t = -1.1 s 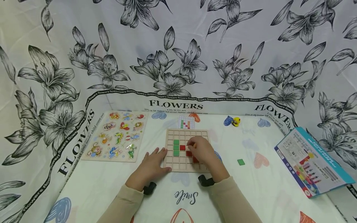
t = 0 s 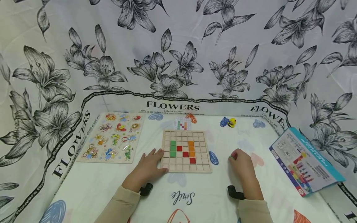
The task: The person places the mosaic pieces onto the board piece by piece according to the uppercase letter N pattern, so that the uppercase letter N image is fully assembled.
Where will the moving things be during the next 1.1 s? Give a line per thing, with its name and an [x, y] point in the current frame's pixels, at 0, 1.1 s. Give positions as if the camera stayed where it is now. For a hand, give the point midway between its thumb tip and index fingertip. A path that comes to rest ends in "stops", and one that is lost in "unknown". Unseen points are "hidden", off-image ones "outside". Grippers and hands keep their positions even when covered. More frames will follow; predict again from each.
right hand: [226, 159] [171, 155]

